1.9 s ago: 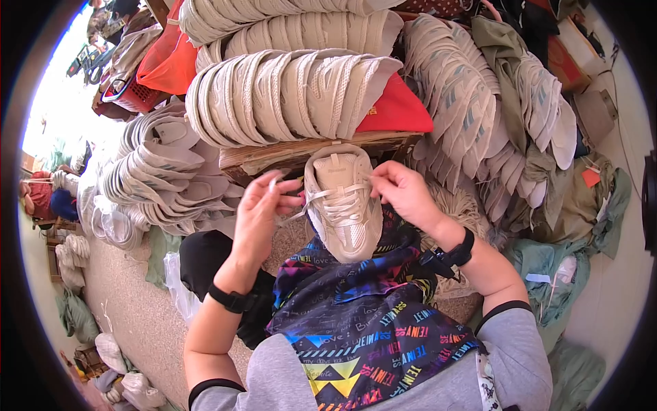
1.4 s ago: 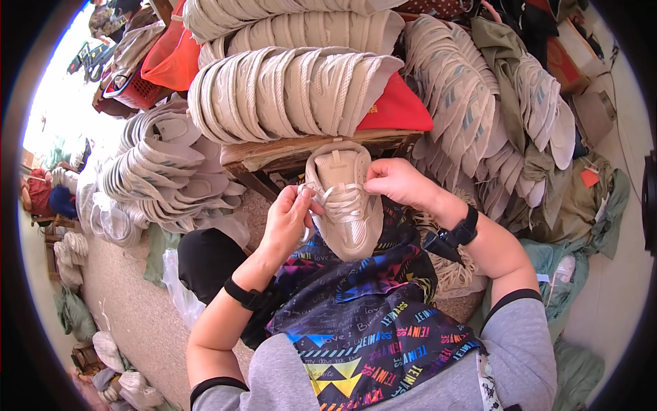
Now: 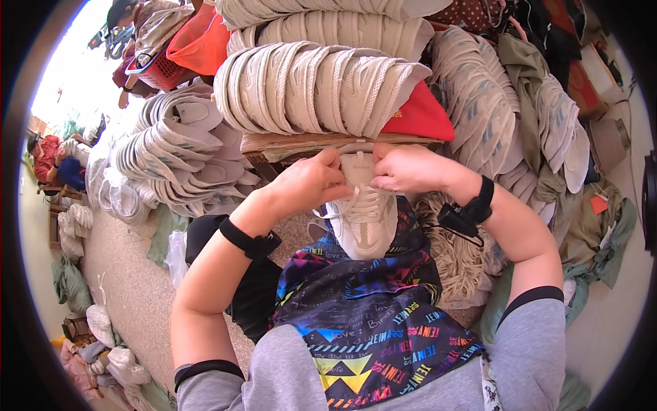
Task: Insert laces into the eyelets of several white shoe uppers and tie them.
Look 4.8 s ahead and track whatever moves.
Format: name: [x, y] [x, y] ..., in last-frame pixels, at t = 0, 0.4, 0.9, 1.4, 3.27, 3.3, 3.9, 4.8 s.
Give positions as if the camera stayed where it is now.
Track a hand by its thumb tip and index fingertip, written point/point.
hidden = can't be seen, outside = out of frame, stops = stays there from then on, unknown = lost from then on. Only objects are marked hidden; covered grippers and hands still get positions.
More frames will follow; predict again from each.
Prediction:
white shoelace: [359, 203] [361, 201] [343, 202] [365, 191] [359, 193] [360, 193] [361, 196] [362, 199]
left hand: [338, 194]/[340, 185] [355, 181]/[352, 179] [328, 110]/[349, 112] [335, 205]/[329, 203] [299, 171]/[307, 167] [305, 173]/[312, 171] [332, 192]/[335, 198] [333, 190]/[326, 192]
right hand: [377, 186]/[383, 181] [369, 167]/[369, 174] [351, 144]/[341, 128] [457, 102]/[452, 104] [412, 162]/[408, 161] [406, 165]/[403, 164] [395, 167]/[394, 170] [384, 184]/[389, 180]

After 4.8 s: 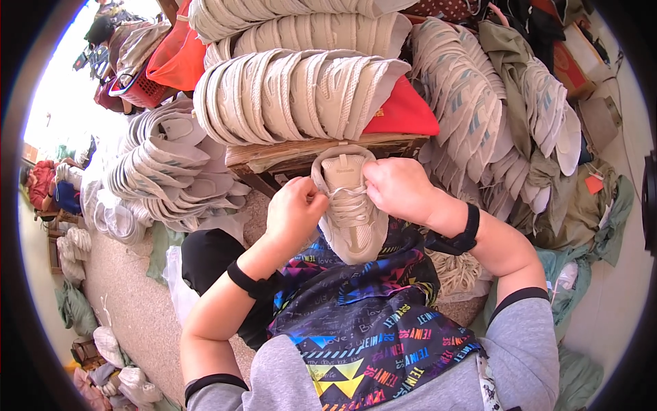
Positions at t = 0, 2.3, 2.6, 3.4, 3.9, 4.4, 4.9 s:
white shoelace: [349, 201] [346, 192] [347, 195] [347, 199] [348, 198] [351, 204] [338, 195]
left hand: [319, 195]/[313, 198] [248, 162]/[257, 159] [266, 180]/[267, 169] [309, 188]/[307, 188] [317, 190]/[322, 176] [345, 182]/[343, 182] [310, 233]/[314, 226]
right hand: [370, 185]/[375, 181] [402, 124]/[393, 129] [400, 151]/[399, 155] [373, 177]/[379, 177] [373, 176]/[368, 161] [350, 176]/[354, 171] [365, 177]/[367, 154]

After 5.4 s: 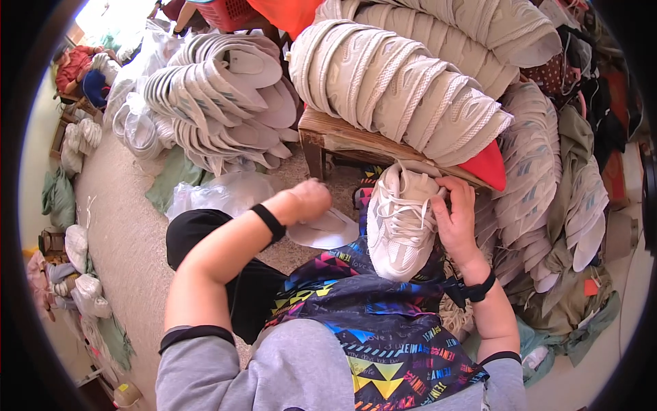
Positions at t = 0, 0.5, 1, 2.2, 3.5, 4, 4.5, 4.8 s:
white shoe upper: [402, 221] [416, 210] hidden hidden hidden hidden hidden hidden
white shoe upper: [323, 229] [290, 264] [421, 219] [445, 240] [421, 223] stops
left hand: [317, 214]/[315, 208] [285, 207]/[288, 217] [374, 171]/[383, 196] [431, 204]/[422, 199] [419, 198]/[404, 158] [410, 192]/[403, 156] [415, 195]/[409, 157] [401, 205]/[397, 161]
right hand: [433, 200]/[443, 181] [353, 280]/[344, 247] [441, 249]/[432, 225] [492, 200]/[486, 184] [483, 268]/[478, 267] [459, 278]/[463, 278] [471, 271]/[472, 267] [477, 270]/[477, 269]

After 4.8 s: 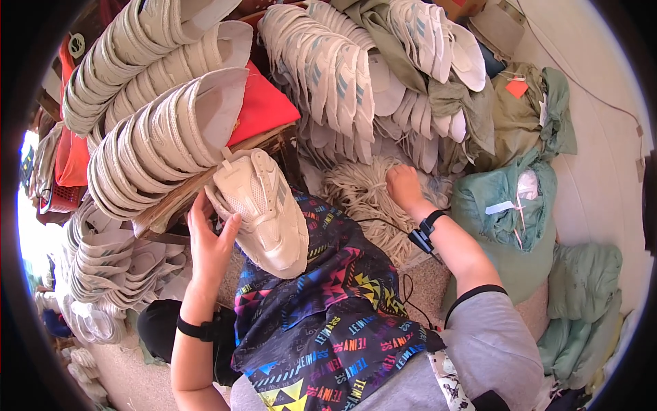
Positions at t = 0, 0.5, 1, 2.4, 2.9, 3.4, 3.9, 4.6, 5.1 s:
white shoelace: hidden hidden hidden [292, 253] [295, 231] [263, 218] [263, 217] [260, 219] [254, 219]
left hand: [234, 217]/[205, 190] [235, 230]/[209, 200] [238, 233]/[213, 201] [269, 284]/[277, 287] [267, 262]/[276, 270] [249, 238]/[253, 226] [255, 238]/[254, 217] [253, 234]/[248, 213] [235, 230]/[232, 219]
right hand: [389, 181]/[389, 180] [387, 190]/[386, 187] [386, 190]/[388, 186] [321, 224]/[319, 217] [329, 173]/[318, 161] [277, 212]/[277, 208] [274, 206]/[281, 199] [271, 210]/[277, 204] [271, 209]/[276, 204]

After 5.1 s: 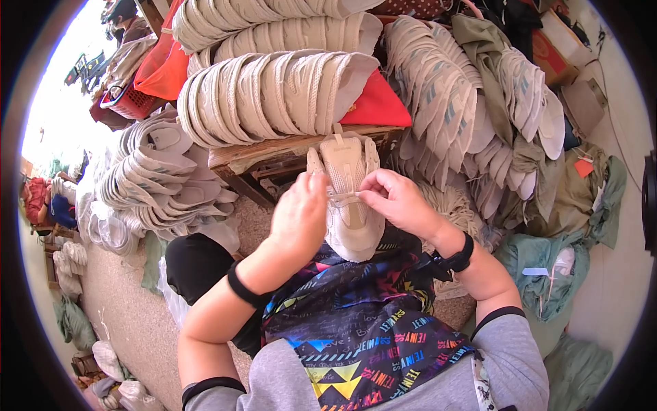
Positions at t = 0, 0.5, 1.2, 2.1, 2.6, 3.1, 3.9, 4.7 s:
left hand: [323, 199]/[324, 188] [104, 258]/[100, 254] [105, 270]/[99, 266] [294, 187]/[297, 185] [336, 205]/[334, 210] [339, 203]/[331, 205] [330, 206]/[332, 190] [337, 182]/[332, 184]
right hand: [365, 193]/[369, 192] [413, 205]/[413, 202] [526, 179]/[523, 173] [387, 179]/[383, 178] [373, 198]/[373, 204] [377, 200]/[374, 207] [369, 195]/[378, 198] [371, 191]/[370, 174]

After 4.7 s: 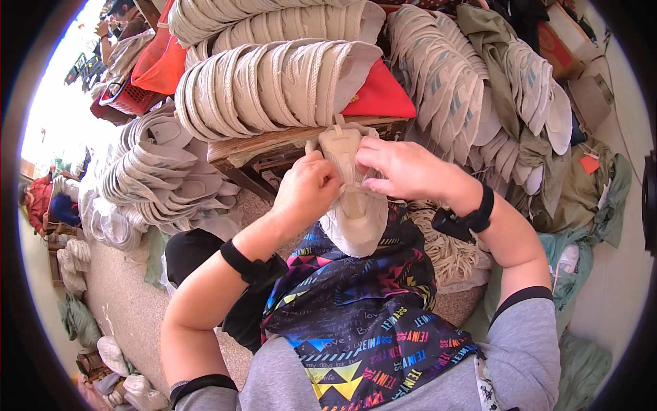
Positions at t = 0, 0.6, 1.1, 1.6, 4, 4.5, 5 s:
white shoelace: [351, 186] [355, 190] [358, 187] [366, 185] [457, 127] [364, 151] [344, 130]
left hand: [336, 176]/[331, 178] [340, 193]/[335, 190] [348, 164]/[343, 160] [356, 184]/[364, 179] [386, 232]/[404, 218] unknown
right hand: [371, 184]/[370, 167] [378, 196]/[367, 181] [380, 191]/[368, 177] [375, 198]/[378, 178] unknown

